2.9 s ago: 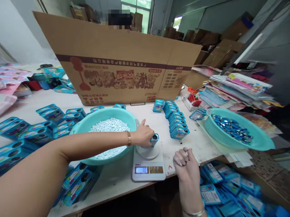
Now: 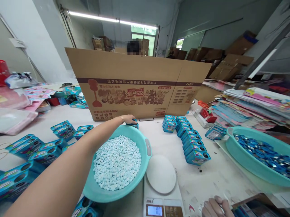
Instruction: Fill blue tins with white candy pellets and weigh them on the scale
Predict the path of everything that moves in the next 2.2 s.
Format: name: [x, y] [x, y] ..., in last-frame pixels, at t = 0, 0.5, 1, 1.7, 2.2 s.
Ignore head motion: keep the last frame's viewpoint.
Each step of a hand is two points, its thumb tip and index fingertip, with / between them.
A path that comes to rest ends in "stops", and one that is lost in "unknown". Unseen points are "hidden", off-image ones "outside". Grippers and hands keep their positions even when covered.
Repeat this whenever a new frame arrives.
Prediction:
blue candy tin: [133, 124] [139, 119] [166, 170] [165, 167] [166, 166]
handful of white candy pellets: hidden hidden hidden [212, 190] [188, 157]
left hand: [137, 124]/[135, 123] [144, 115]/[140, 115] [176, 169]/[167, 162] [161, 178]/[161, 146] [165, 179]/[164, 151]

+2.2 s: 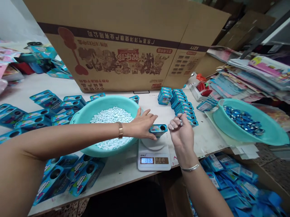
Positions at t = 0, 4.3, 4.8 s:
handful of white candy pellets: [180, 122] [173, 118] [173, 119]
right hand: [183, 110]/[180, 117] [181, 104]/[175, 110] [181, 106]/[175, 111]

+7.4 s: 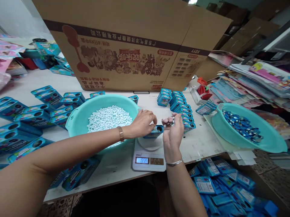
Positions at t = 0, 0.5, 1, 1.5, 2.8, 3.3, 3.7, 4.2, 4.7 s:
blue candy tin: [155, 131] [155, 131] [155, 132] [157, 131] [153, 137] [155, 133] [154, 131] [167, 103] [164, 103]
handful of white candy pellets: [172, 121] [181, 122] [200, 146] [187, 137] [176, 126] [186, 129] [195, 142] [195, 152] [191, 150]
left hand: [153, 124]/[155, 125] [152, 131]/[155, 121] [151, 136]/[155, 121] [156, 138]/[158, 122] [172, 124]/[169, 127] [164, 124]/[162, 128] [156, 133]/[158, 125] [167, 106]/[169, 104] [141, 105]/[139, 97]
right hand: [181, 111]/[174, 115] [189, 112]/[183, 116] [207, 136]/[202, 140] [194, 129]/[190, 132] [181, 116]/[179, 119] [191, 124]/[192, 125] [200, 138]/[202, 138] [197, 148]/[200, 147] [195, 144]/[196, 145]

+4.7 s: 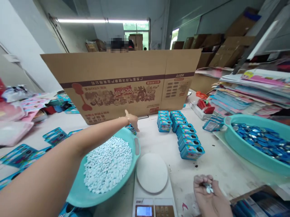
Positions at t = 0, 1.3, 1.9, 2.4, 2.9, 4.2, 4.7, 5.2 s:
blue candy tin: [131, 128] [151, 167] [150, 167] [157, 163] [153, 166] stops
handful of white candy pellets: [208, 187] [187, 166] [175, 156] [166, 152] hidden hidden [188, 161] hidden
left hand: [139, 132]/[137, 124] [137, 172]/[140, 144] [148, 173]/[150, 149] [161, 170]/[158, 159] [155, 174]/[153, 151] [154, 174]/[153, 152] [153, 172]/[153, 151] [155, 174]/[155, 151]
right hand: [210, 178]/[213, 179] [189, 153]/[188, 157] [178, 139]/[176, 144] [170, 139]/[168, 143] [192, 145]/[190, 150] [156, 157]/[157, 155] [184, 153]/[188, 151] [158, 158]/[159, 162]

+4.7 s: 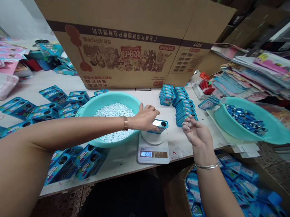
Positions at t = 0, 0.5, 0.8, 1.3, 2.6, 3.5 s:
blue candy tin: [159, 126] [159, 126] [160, 126] [160, 126] [159, 126] [167, 102]
left hand: [159, 130]/[159, 116] [160, 131]/[161, 116] [160, 131]/[160, 117] [159, 131]/[160, 116] [159, 131]/[160, 116] [133, 108]/[132, 96]
right hand: [188, 117]/[190, 117] [165, 120]/[165, 124] [165, 117]/[165, 117] [174, 118]/[173, 113] [166, 118]/[165, 113] [117, 143]/[117, 134]

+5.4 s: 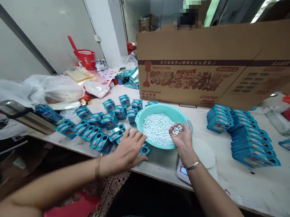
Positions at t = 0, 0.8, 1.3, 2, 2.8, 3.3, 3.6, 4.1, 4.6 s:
blue candy tin: [142, 152] [148, 170] [211, 148] [209, 145] [213, 145] [213, 145] [214, 146] [211, 145] [216, 144]
handful of white candy pellets: [177, 130] [201, 134] [263, 183] [264, 165] [233, 136] [234, 136] [237, 137] [268, 148] [271, 160]
left hand: [148, 157]/[149, 139] [147, 173]/[144, 155] [205, 147]/[214, 134] [201, 148]/[202, 123] [218, 149]/[211, 142] [218, 149]/[212, 142] [219, 150]/[210, 141] [214, 150]/[209, 136] [215, 145]/[214, 140]
right hand: [183, 119]/[179, 124] [202, 126]/[206, 131] [265, 172]/[273, 180] [267, 153]/[270, 161] [249, 124]/[237, 132] [245, 125]/[235, 132] [248, 126]/[238, 132] [275, 140]/[273, 145] [281, 147]/[275, 156]

